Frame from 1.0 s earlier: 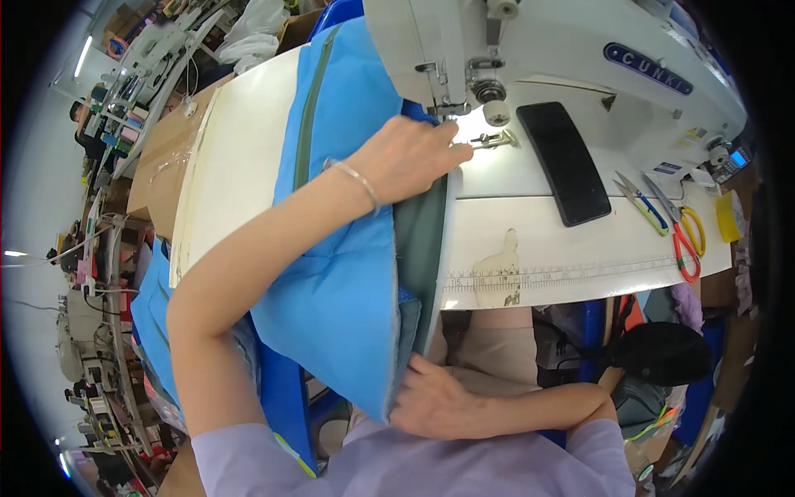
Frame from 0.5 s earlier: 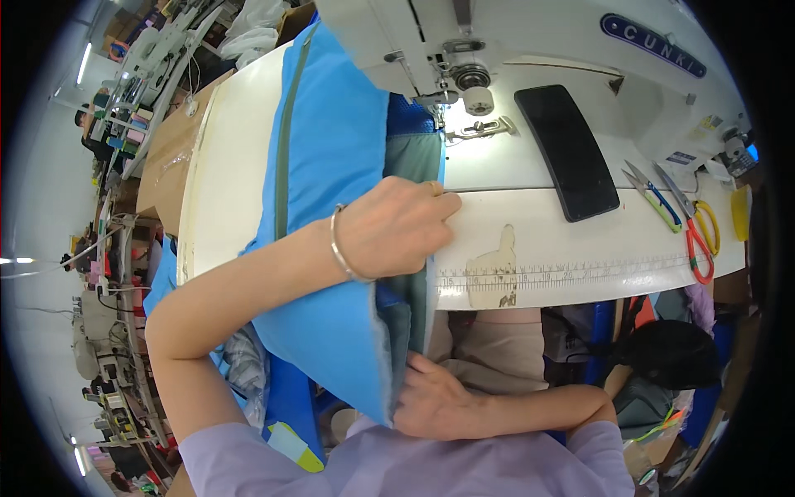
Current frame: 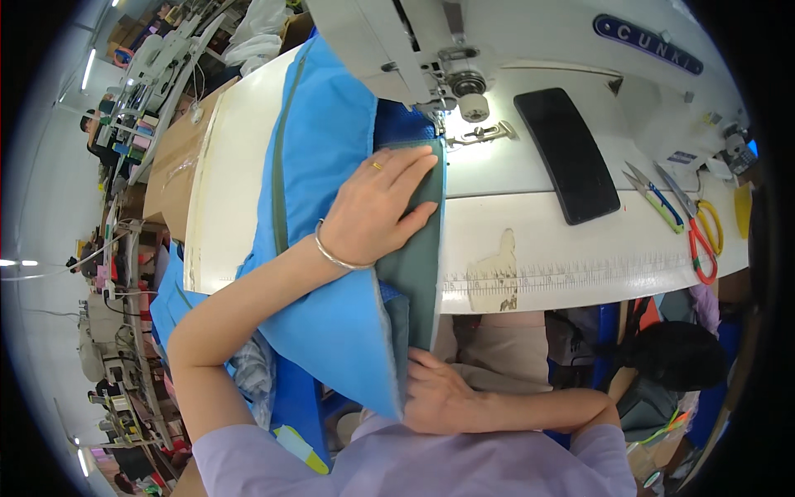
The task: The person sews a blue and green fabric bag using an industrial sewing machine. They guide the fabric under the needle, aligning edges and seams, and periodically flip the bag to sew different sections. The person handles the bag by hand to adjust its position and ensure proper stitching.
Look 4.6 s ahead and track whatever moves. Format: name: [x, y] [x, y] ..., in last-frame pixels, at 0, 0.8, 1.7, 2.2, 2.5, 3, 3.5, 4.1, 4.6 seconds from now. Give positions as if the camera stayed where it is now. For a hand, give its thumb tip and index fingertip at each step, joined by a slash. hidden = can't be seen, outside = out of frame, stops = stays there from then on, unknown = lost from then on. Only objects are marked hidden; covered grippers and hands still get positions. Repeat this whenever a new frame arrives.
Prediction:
blue and green fabric bag: [348, 224] [348, 214] [350, 218] [351, 230] [347, 234] [353, 229] [358, 211] [356, 165] [202, 210]
left hand: [423, 203]/[438, 162] [421, 173]/[442, 145] [415, 203]/[436, 184] [406, 254]/[438, 235] [433, 232]/[435, 234] [393, 255]/[434, 237] [410, 235]/[444, 219] [309, 83]/[303, 89] [69, 266]/[89, 219]
right hand: [397, 409]/[393, 395] [395, 413]/[393, 396] [404, 390]/[403, 378] [420, 417]/[410, 404] [414, 429]/[410, 416] [406, 422]/[398, 406] [430, 410]/[422, 397] [413, 328]/[404, 287] [398, 320]/[391, 243]

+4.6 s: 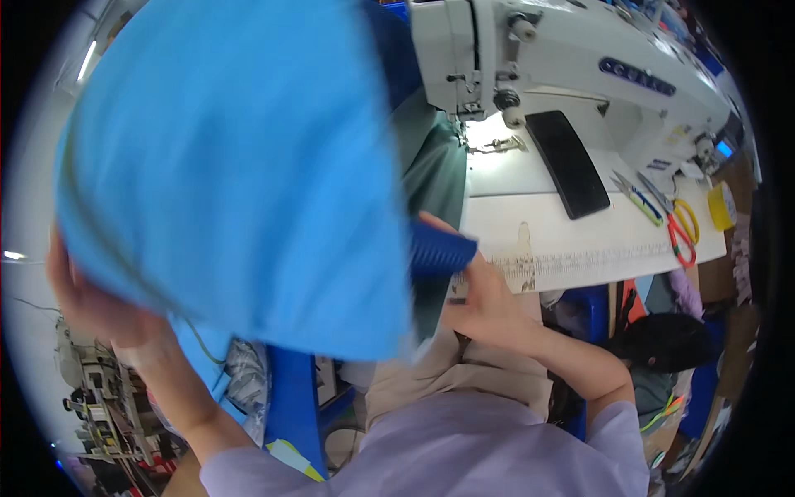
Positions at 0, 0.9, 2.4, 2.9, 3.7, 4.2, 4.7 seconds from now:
blue and green fabric bag: [261, 180] [360, 215] [369, 227] [373, 209] [368, 216] stops
left hand: [80, 227]/[112, 179] [421, 230]/[440, 204] [433, 256]/[462, 228] [440, 219]/[460, 195] [449, 212]/[464, 192] [447, 207]/[463, 194] [440, 204]/[460, 195]
right hand: [431, 305]/[428, 233] [444, 360]/[444, 326] [431, 380]/[430, 388] [444, 345]/[439, 352] [663, 266]/[651, 257] unknown

